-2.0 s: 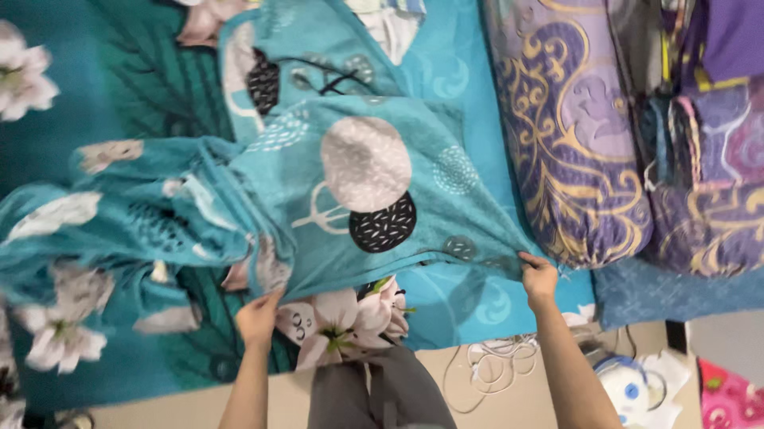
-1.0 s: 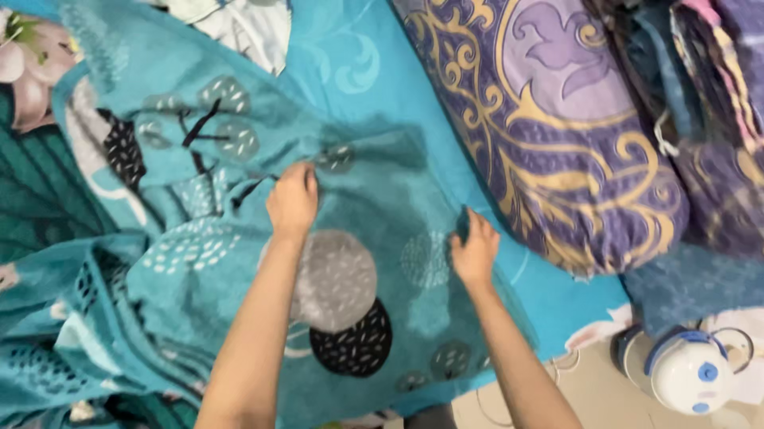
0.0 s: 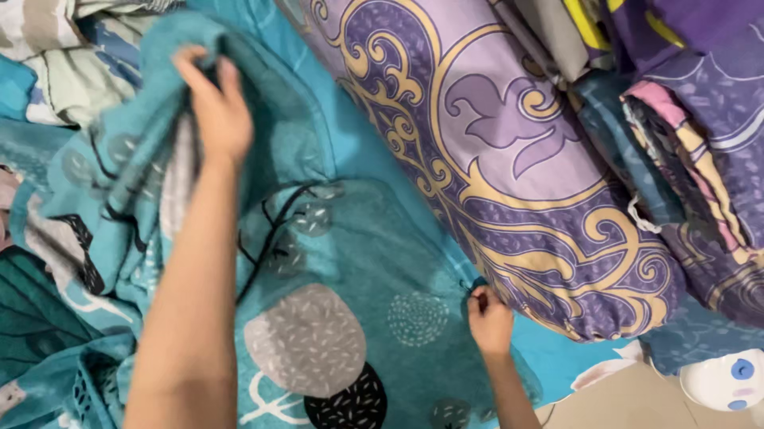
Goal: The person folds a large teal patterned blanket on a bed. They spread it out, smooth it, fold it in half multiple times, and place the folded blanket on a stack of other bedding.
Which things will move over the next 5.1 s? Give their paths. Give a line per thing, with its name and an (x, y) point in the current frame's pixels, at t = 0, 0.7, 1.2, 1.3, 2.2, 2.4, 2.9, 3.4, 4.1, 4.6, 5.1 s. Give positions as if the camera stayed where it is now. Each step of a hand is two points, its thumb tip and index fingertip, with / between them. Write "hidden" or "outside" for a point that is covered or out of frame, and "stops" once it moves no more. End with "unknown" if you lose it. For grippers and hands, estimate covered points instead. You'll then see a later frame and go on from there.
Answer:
teal tree-patterned blanket: (245, 262) (283, 249) (246, 280) (250, 309) (246, 342) (227, 365) (240, 353) (187, 382) outside outside outside
left hand: (227, 70)/(192, 41) (308, 85)/(302, 82) (331, 199)/(299, 163) (332, 263)/(310, 227) outside outside outside outside outside outside outside
right hand: (470, 295)/(474, 291) (476, 303)/(494, 293) (540, 387)/(545, 382) (552, 390)/(557, 386) (520, 382)/(534, 377) (519, 396)/(535, 372) (504, 418)/(521, 390) outside/(297, 414) (63, 409)/(54, 387) outside/(4, 388) outside

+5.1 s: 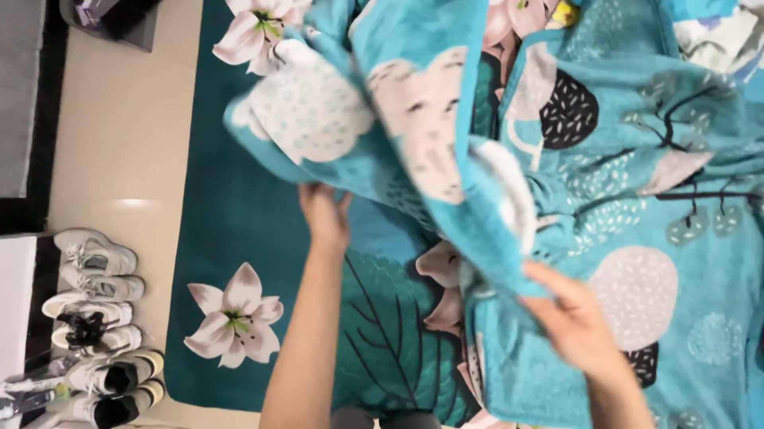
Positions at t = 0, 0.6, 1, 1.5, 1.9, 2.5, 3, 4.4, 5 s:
teal tree-patterned blanket: (525, 191) (502, 254) (477, 274) (470, 285) (438, 305) (460, 311) (507, 307) (565, 280) (529, 245)
left hand: (326, 181)/(323, 171) (232, 324)/(253, 299) (140, 399)/(131, 390) (231, 375)/(242, 375) (217, 406)/(228, 390) (252, 403)/(236, 386) outside (505, 422)/(501, 413) (308, 415)/(307, 403)
right hand: (519, 299)/(510, 267) (423, 356)/(423, 340) (496, 333)/(485, 325) (473, 405)/(467, 408) (477, 410)/(488, 405) (454, 426)/(479, 425) (525, 410)/(529, 406) (622, 425)/(615, 414) (407, 366)/(402, 353)

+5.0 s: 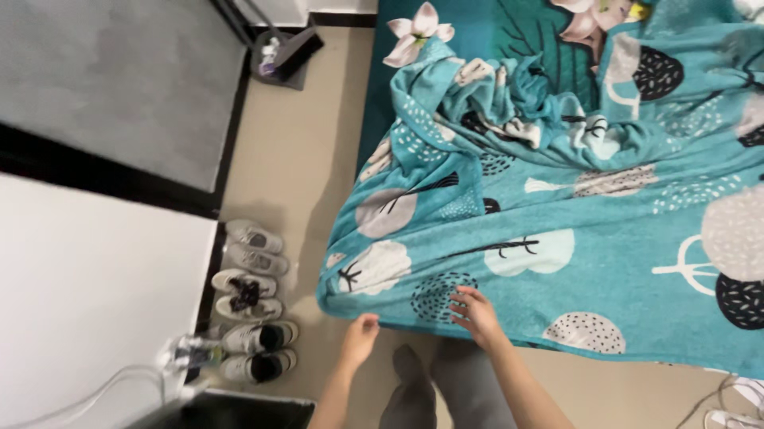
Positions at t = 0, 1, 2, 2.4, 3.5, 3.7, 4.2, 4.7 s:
teal tree-patterned blanket: (561, 185) (532, 149) (541, 150) (570, 168) (545, 169) (549, 141) (571, 130) (570, 128)
left hand: (378, 323)/(377, 316) (364, 182)/(364, 160) (330, 126)/(339, 130) (426, 110)/(435, 105) (475, 72)/(468, 74) (431, 7)/(434, 21) (359, 19)/(382, 26) outside
right hand: (462, 296)/(458, 290) (324, 235)/(329, 237) (327, 201)/(346, 181) (381, 209)/(396, 204) (332, 182)/(347, 179) (337, 167)/(353, 175) (465, 49)/(467, 85) outside

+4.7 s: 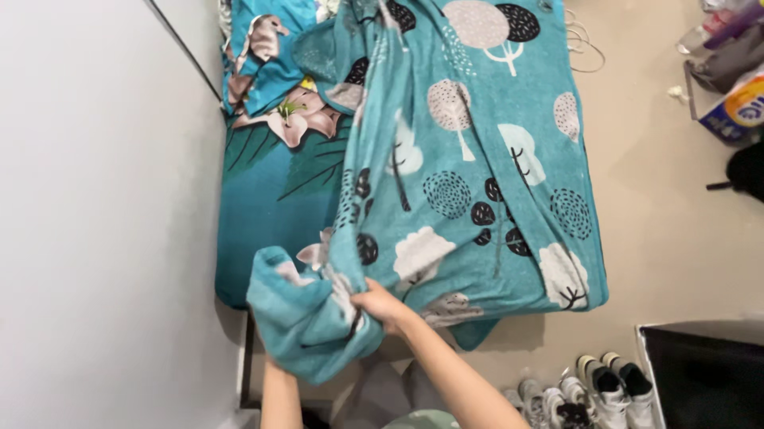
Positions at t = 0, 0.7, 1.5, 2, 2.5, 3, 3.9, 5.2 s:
teal tree-patterned blanket: (454, 161) (468, 149) (463, 154) (442, 156) (445, 159) (438, 164) (445, 196) (451, 202)
left hand: (267, 292)/(282, 274) (339, 246)/(328, 213) (298, 252)/(288, 223) (305, 271)/(286, 271) (437, 267)/(430, 259) (486, 368)/(490, 355) (392, 257)/(377, 254) (608, 425)/(588, 397)
right hand: (349, 301)/(341, 283) (386, 282)/(389, 268) (397, 273)/(394, 258) (437, 294)/(429, 285) (490, 314)/(481, 303) (463, 333)/(452, 322) (458, 417)/(444, 405) (608, 312)/(601, 287)

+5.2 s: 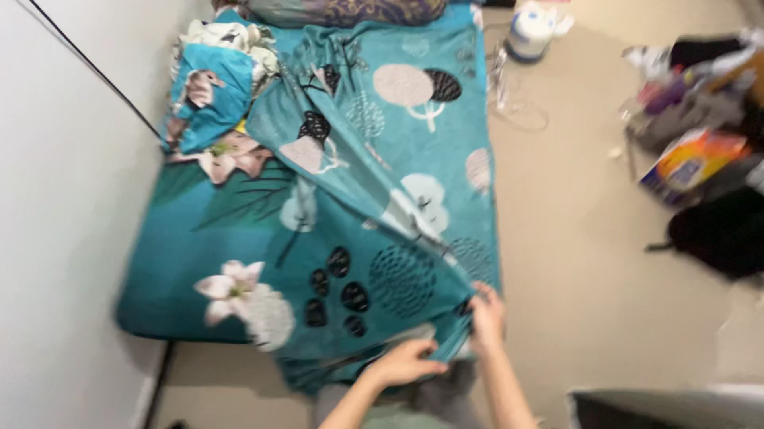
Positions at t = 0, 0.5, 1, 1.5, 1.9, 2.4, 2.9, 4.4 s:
teal tree-patterned blanket: (376, 197) (393, 210) (408, 198) (411, 164) (423, 153) (417, 142) (415, 158) (456, 150)
left hand: (441, 377)/(437, 362) (462, 336)/(460, 334) (422, 259)/(413, 253) (468, 255)/(462, 243) (457, 223)/(450, 231) (436, 174)/(432, 156) (480, 193)/(482, 177) (498, 117)/(494, 128)
right hand: (470, 305)/(471, 288) (467, 310)/(467, 303) (468, 306)/(464, 308) (448, 236)/(447, 218) (462, 233)/(446, 227) (472, 197)/(459, 194) (458, 168)/(441, 152) (507, 111)/(502, 115)

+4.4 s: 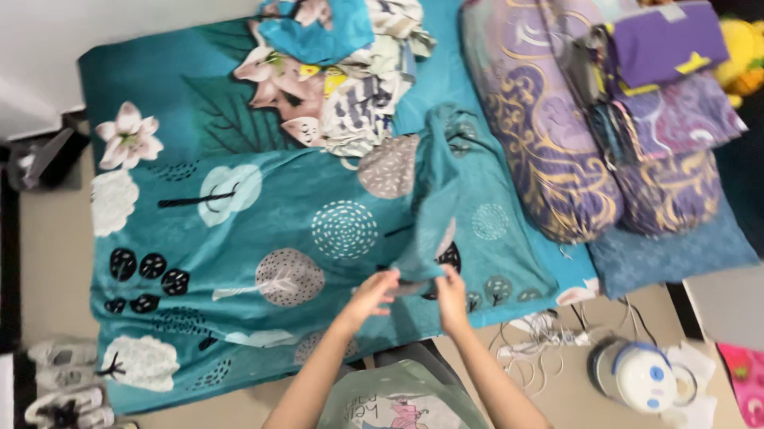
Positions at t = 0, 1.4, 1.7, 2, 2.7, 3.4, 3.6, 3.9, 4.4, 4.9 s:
teal tree-patterned blanket: (328, 256) (428, 214) (430, 216) (437, 206) (404, 216) (426, 189) (425, 196) (422, 210) (429, 226) (446, 231)
left hand: (393, 276)/(393, 278) (510, 263)/(513, 256) (495, 254)/(496, 254) (473, 232)/(474, 232) (431, 169)/(422, 166) (459, 132)/(463, 124) (469, 161)/(483, 153) (483, 215)/(495, 207) (494, 238)/(496, 233) (501, 226)/(506, 215)
right hand: (435, 276)/(429, 273) (516, 274)/(517, 270) (557, 296)/(561, 295) (558, 289)/(564, 286) (464, 258)/(457, 237) (491, 231)/(499, 225) (500, 260)/(511, 253) (541, 297)/(545, 302) (565, 320)/(566, 323) (597, 328)/(595, 324)

